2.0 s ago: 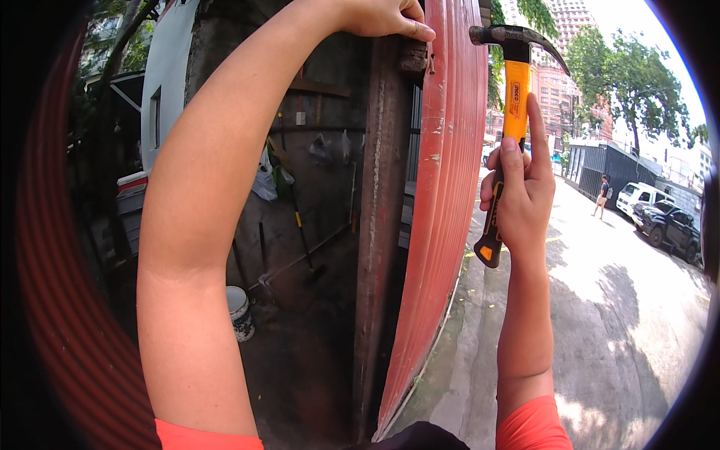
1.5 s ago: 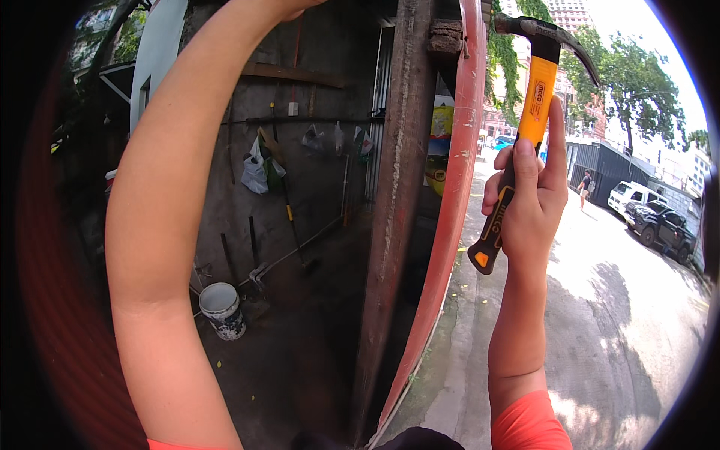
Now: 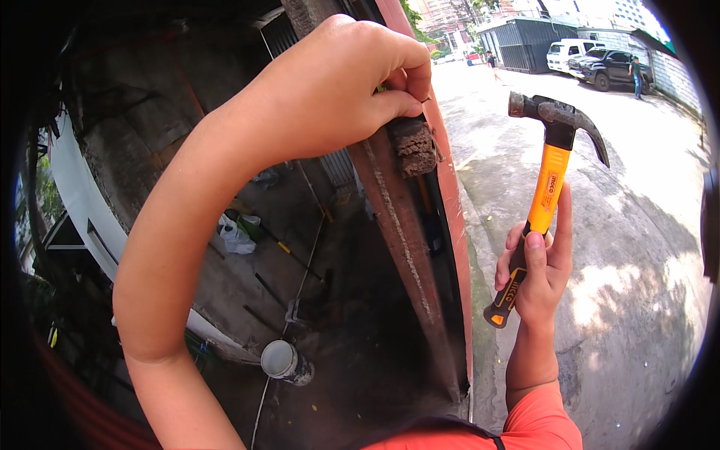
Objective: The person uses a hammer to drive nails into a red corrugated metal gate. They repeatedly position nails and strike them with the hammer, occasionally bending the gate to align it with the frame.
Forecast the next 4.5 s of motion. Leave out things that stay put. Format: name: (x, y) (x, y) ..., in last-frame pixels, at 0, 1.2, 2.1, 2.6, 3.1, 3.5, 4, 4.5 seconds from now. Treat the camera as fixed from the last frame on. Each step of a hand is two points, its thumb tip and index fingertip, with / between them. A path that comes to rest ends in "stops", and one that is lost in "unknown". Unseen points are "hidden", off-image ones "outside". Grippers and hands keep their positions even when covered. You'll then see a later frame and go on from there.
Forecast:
claw hammer with orange and black handle: (544, 202) (520, 198) (538, 199) (526, 196) (515, 198) (579, 200) (548, 199) (538, 204)
thin dark metal nail: (426, 100) (437, 116) (428, 116) (428, 115) (425, 115) (428, 118) (422, 117) hidden
left hand: (412, 100)/(409, 89) (447, 115)/(425, 103) (408, 163)/(388, 103) (412, 173)/(390, 147) (414, 172)/(393, 152) (418, 176)/(399, 150) (412, 173)/(391, 145) (408, 173)/(394, 101)
right hand: (534, 231)/(561, 184) (511, 235)/(532, 177) (520, 235)/(547, 179) (523, 238)/(547, 180) (521, 242)/(546, 181) (535, 242)/(567, 185) (525, 245)/(553, 184) (533, 240)/(558, 179)

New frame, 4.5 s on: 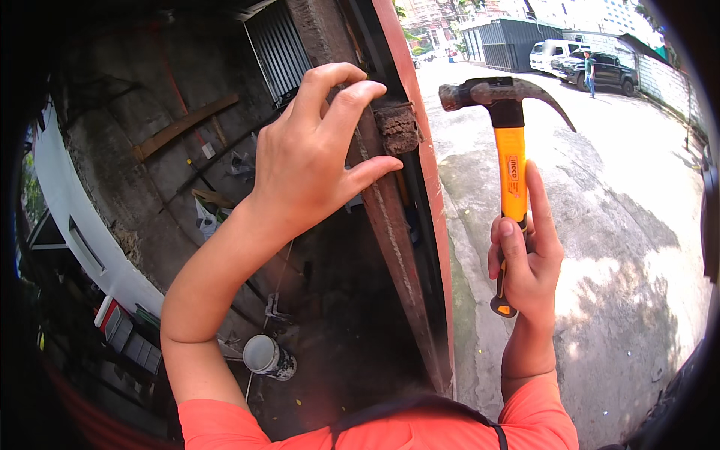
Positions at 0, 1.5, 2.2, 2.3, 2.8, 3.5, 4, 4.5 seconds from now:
claw hammer with orange and black handle: (513, 186) (496, 181) (512, 199) (510, 189) (494, 176) (556, 181) (509, 181) (541, 182)
left hand: (390, 155)/(379, 87) (385, 146)/(387, 106) (394, 155)/(394, 102) (392, 158)/(388, 97) (390, 147)/(388, 110) (393, 147)/(392, 109) (390, 144)/(387, 103) (391, 147)/(385, 106)
right hand: (509, 219)/(532, 163) (492, 221)/(510, 169) (508, 235)/(533, 177) (504, 233)/(522, 174) (505, 215)/(520, 155) (497, 228)/(518, 173) (499, 225)/(516, 168) (518, 217)/(544, 159)

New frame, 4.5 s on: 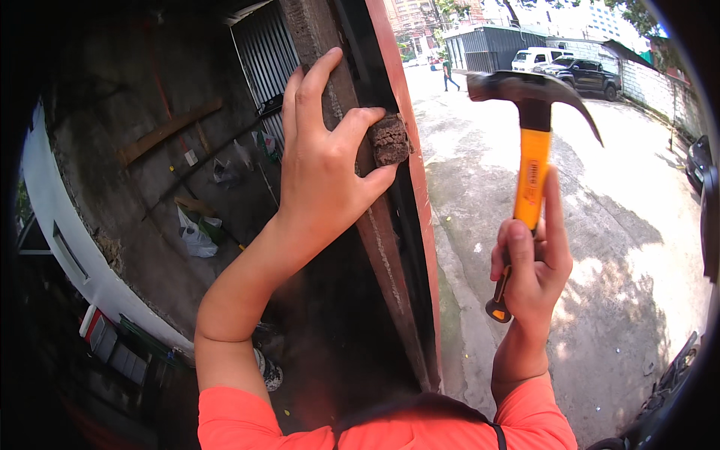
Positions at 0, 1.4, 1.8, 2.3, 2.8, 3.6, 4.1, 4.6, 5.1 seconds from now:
claw hammer with orange and black handle: (530, 189) (563, 184) (582, 186) (559, 176) (520, 178) (544, 183) (483, 195) (553, 181) (504, 104)
left hand: (380, 156)/(375, 114) (373, 155)/(375, 117) (378, 156)/(377, 117) (375, 152)/(383, 108) (389, 154)/(387, 111) (384, 152)/(386, 112) (391, 148)/(389, 108) (391, 148)/(390, 106) (411, 150)/(324, 67)
right hand: (507, 224)/(533, 167) (517, 225)/(547, 167) (540, 224)/(581, 172) (540, 215)/(567, 159) (506, 212)/(530, 157) (508, 220)/(527, 158) (496, 214)/(519, 153) (536, 202)/(564, 144) (532, 146)/(491, 73)

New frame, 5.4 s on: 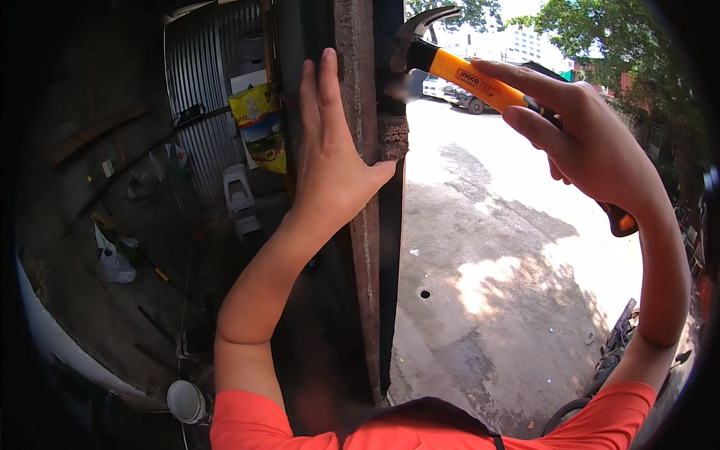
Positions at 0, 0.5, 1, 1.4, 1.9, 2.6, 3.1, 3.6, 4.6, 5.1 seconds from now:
claw hammer with orange and black handle: (495, 94) (473, 79) (453, 35) (464, 48) (455, 53) (463, 58) (466, 55) (445, 47) (505, 212) (485, 203)
left hand: (383, 152)/(333, 49) (394, 147)/(327, 56) (397, 142)/(338, 55) (399, 142)/(344, 56) (399, 139)/(341, 56) (407, 145)/(347, 60) (404, 142)/(348, 59) (401, 138)/(338, 54) (359, 162)/(377, 126) (356, 195)/(355, 102)
right hand: (506, 114)/(472, 67) (498, 82)/(460, 47) (478, 85)/(462, 66) (473, 67)/(452, 46) (474, 63)/(450, 42) (484, 64)/(451, 40) (481, 84)/(451, 55) (482, 88)/(455, 55) (502, 237)/(510, 184) (483, 223)/(491, 179)

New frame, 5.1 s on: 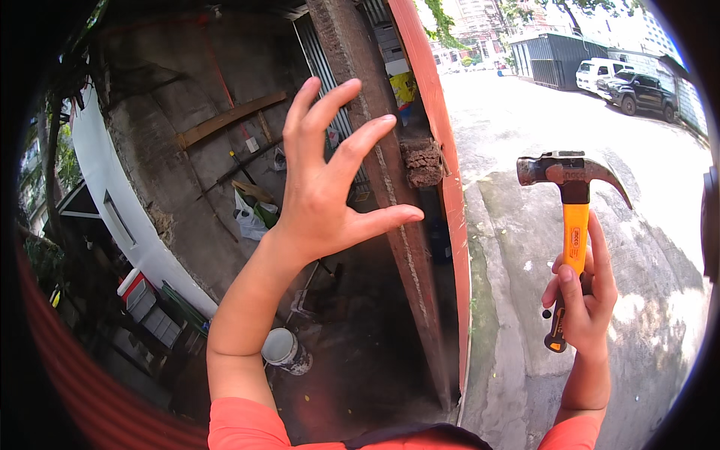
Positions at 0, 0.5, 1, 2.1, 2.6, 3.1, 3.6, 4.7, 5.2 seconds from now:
claw hammer with orange and black handle: (575, 242) (538, 228) (563, 240) (517, 218) (579, 221) (525, 118) (541, 214) (562, 204) (502, 73)
left hand: (409, 213)/(388, 122) (414, 182)/(400, 118) (419, 190)/(414, 145) (417, 172)/(421, 134) (422, 168)/(416, 112) (446, 167)/(370, 86) (463, 160)/(361, 82) (453, 167)/(354, 85) (468, 163)/(365, 84)
right hand: (566, 267)/(589, 211) (536, 262)/(543, 202) (552, 264)/(575, 210) (515, 246)/(529, 183) (553, 252)/(582, 187) (548, 155)/(502, 81) (530, 234)/(553, 168) (542, 227)/(565, 150) (531, 96)/(468, 46)

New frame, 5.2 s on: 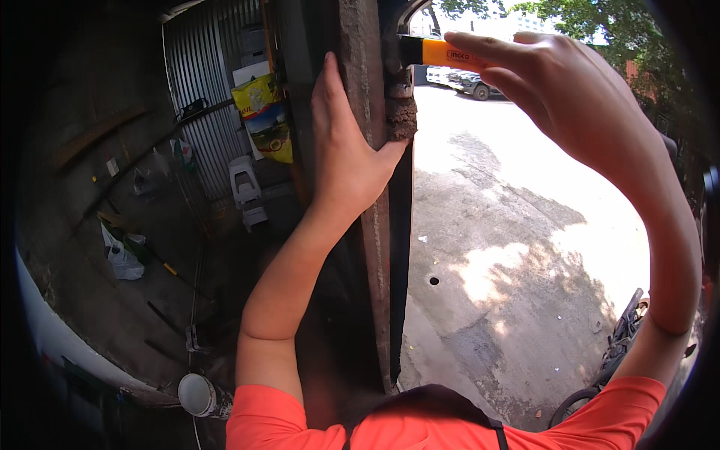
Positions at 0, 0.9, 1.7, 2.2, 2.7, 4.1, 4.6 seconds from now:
claw hammer with orange and black handle: (472, 58) (428, 36) (476, 301) (440, 297) (450, 313) (520, 414) (488, 360)
left hand: (403, 131)/(327, 51) (402, 128)/(331, 53) (363, 129)/(377, 93) (341, 129)/(364, 92) (346, 146)/(296, 56) unknown
right hand: (490, 76)/(451, 36) (457, 90)/(441, 62) (476, 303)/(477, 289) (443, 300)/(440, 285) (451, 314)/(448, 302) (514, 411)/(517, 411) (488, 366)/(492, 360)

